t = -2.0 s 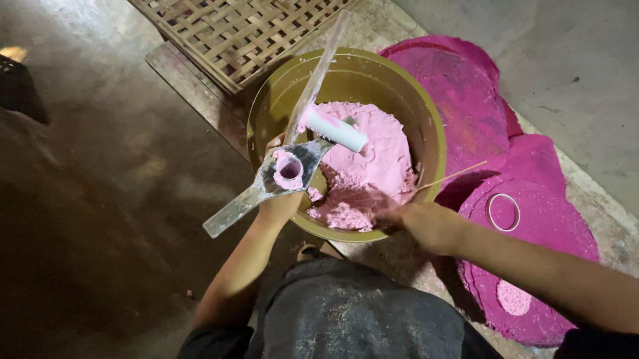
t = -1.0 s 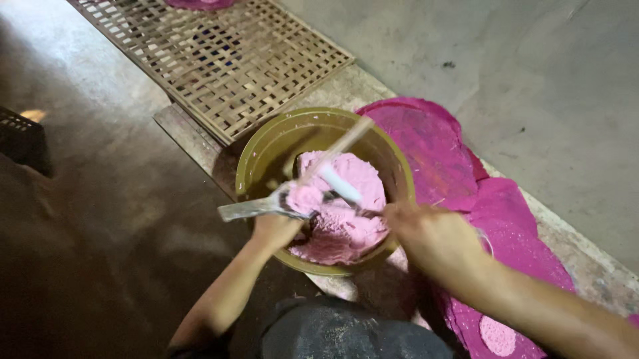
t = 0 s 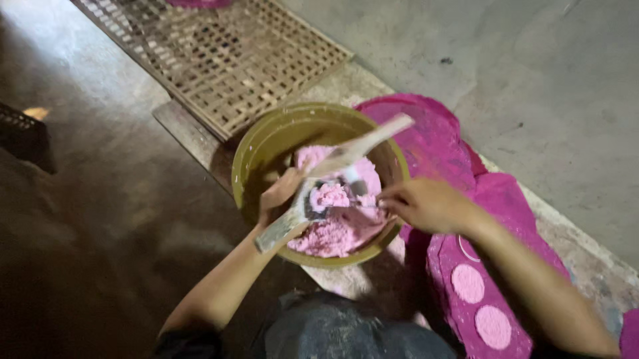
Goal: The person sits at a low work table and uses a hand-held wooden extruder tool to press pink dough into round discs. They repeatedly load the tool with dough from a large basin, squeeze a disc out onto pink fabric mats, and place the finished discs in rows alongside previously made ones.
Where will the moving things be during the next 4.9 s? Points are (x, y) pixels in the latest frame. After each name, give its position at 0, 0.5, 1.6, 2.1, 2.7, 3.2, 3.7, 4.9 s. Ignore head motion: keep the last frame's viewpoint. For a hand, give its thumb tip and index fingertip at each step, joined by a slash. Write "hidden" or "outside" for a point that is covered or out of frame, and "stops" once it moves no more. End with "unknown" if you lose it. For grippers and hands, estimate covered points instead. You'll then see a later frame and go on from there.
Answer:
wooden dough extruder press: (327, 187) (303, 199) (300, 165) (335, 188) (388, 283) (475, 306) outside (496, 333)
thin dough spatula: (363, 202) (343, 204) (340, 205) (346, 209) stops
round pink fabric mat: (499, 294) (499, 294) (499, 294) (499, 294) (499, 294) (499, 294) (468, 290) (500, 295)
left hand: (320, 190)/(312, 166) (307, 203)/(308, 187) (306, 178)/(294, 146) (332, 229)/(338, 212) (378, 302)/(385, 276) (445, 301)/(443, 291) (420, 238)/(415, 230) (464, 240)/(497, 234)
right hand: (381, 207)/(374, 201) (404, 222)/(392, 210) (348, 214)/(341, 194) (404, 178)/(399, 131) (425, 319)/(430, 284) outside/(465, 334) outside outside

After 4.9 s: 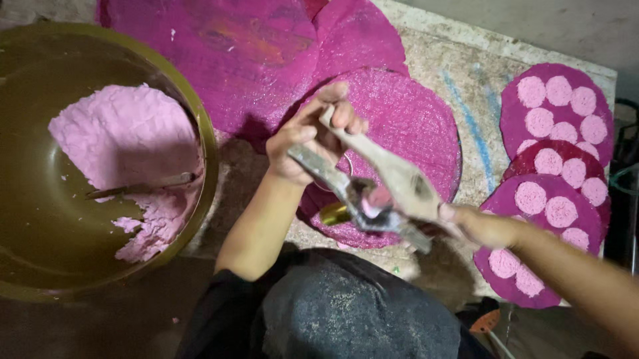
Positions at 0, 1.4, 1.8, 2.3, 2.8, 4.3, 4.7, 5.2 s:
wooden dough extruder press: (384, 194) (342, 157) (352, 145) (358, 145) (476, 157) (375, 176) (344, 139) (354, 131)
left hand: (307, 132)/(338, 102) (250, 84)/(270, 88) (265, 70)/(286, 74) (286, 86)/(301, 78) (335, 190)/(338, 119) (278, 86)/(339, 89) (237, 72)/(273, 93) (264, 63)/(294, 85)
right hand: (446, 207)/(408, 216) (372, 175)/(373, 194) (385, 161)/(383, 170) (397, 184)/(382, 154) (485, 218)/(452, 176) (413, 187)/(400, 214) (376, 151)/(381, 173) (388, 145)/(394, 153)

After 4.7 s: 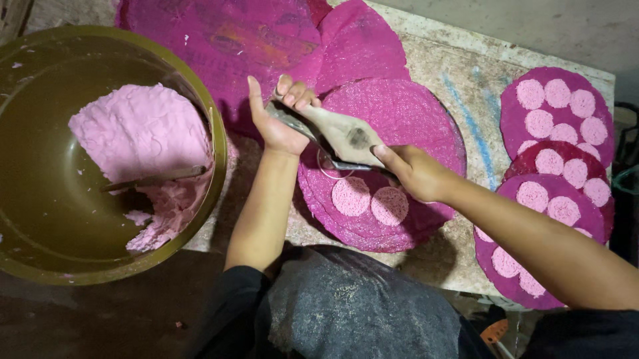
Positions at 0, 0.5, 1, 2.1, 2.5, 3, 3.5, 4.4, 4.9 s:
wooden dough extruder press: (346, 138) (357, 130) (359, 139) (390, 107) (439, 129) (453, 139) (453, 136) (441, 145) (300, 286)
white ring mold: (336, 160) (336, 160) (336, 160) (336, 160) (334, 157) (334, 156) (334, 157) (349, 110) (349, 110)
left hand: (245, 73)/(279, 92) (270, 65)/(299, 86) (273, 79)/(301, 98) (312, 149)/(321, 124) (317, 176)/(335, 156) (322, 185)/(338, 173) (326, 179)/(341, 165) (394, 160)/(415, 92) (297, 277)/(311, 258)
right hand: (378, 149)/(383, 172) (390, 143)/(396, 153) (387, 148)/(391, 155) (415, 131)/(398, 155) (454, 165)/(422, 180) (468, 177)/(431, 183) (467, 175)/(430, 184) (447, 189)/(428, 196) (355, 291)/(350, 235)

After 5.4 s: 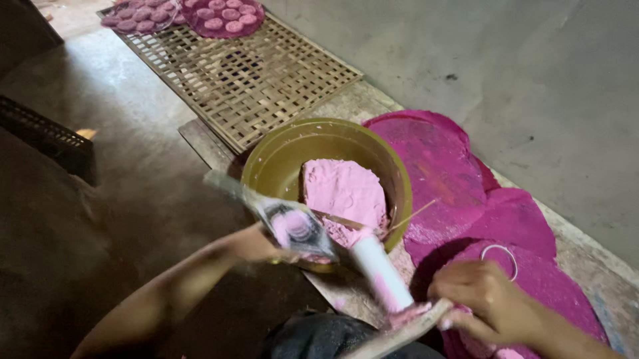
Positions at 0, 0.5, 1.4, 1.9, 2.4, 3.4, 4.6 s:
wooden dough extruder press: (329, 254) (285, 191) (290, 206) (287, 195) (330, 203) (314, 173) (312, 205)
thin dough spatula: (339, 220) (339, 220) (342, 236) (339, 256) (357, 211) (354, 216) (344, 204)
left hand: (300, 262)/(315, 247) (297, 216)/(297, 208) (306, 211)/(286, 185) (299, 204)/(290, 189) (338, 215)/(338, 190) (320, 191)/(312, 164) (330, 225)/(325, 199)
right hand: (442, 326)/(444, 305) (356, 216)/(351, 194) (375, 260)/(361, 241) (380, 272)/(354, 263) (391, 216)/(394, 207) (365, 226)/(360, 207) (377, 210)/(372, 205)

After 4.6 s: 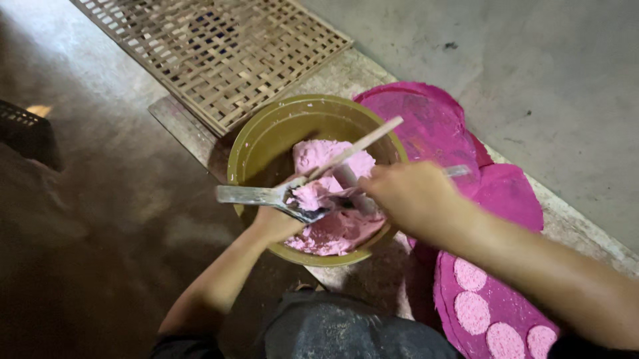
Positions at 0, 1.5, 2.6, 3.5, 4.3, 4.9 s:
wooden dough extruder press: (305, 189) (281, 164) (298, 168) (278, 140) (347, 236) (455, 293)
thin dough spatula: (344, 193) (331, 165) (365, 139) (329, 167) (342, 210) (342, 210)
left hand: (325, 209)/(319, 182) (294, 170)/(286, 152) (284, 203)/(297, 189) (300, 172)/(299, 165) (340, 255)/(343, 229) (447, 291)/(448, 276)
right hand: (376, 195)/(371, 190) (368, 193)/(358, 173) (400, 157)/(382, 134) (340, 180)/(334, 161) (405, 256)/(398, 214) outside/(450, 320)

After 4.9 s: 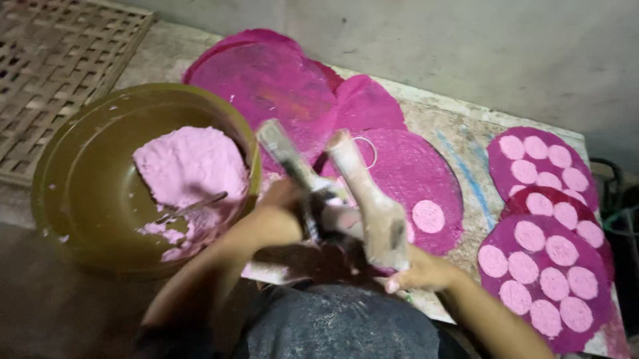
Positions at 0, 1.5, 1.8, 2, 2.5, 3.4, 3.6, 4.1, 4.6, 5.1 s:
wooden dough extruder press: (351, 209) (449, 223) (382, 236) (399, 216) (390, 194) (365, 180) (363, 188) (373, 181) (407, 177) (520, 225)
white ring mold: (359, 153) (344, 205) (349, 198) (349, 198) (349, 198) (349, 198) (349, 198) (349, 198) (349, 198) (361, 185)
left hand: (337, 215)/(336, 200) (335, 220)/(332, 180) (346, 183)/(362, 159) (332, 163)/(357, 140) (317, 144)/(331, 132) (300, 119)/(318, 123) (300, 127)/(313, 131) (310, 120)/(325, 124) (346, 194)/(347, 158) (358, 212)/(359, 157)
right hand: (393, 286)/(367, 231) (432, 278)/(429, 242) (437, 251)/(391, 273) (452, 235)/(418, 246) (434, 203)/(422, 233) (396, 203)/(396, 226) (393, 206)/(390, 233) (399, 199)/(397, 220) (444, 218)/(415, 216) (534, 276)/(491, 238)

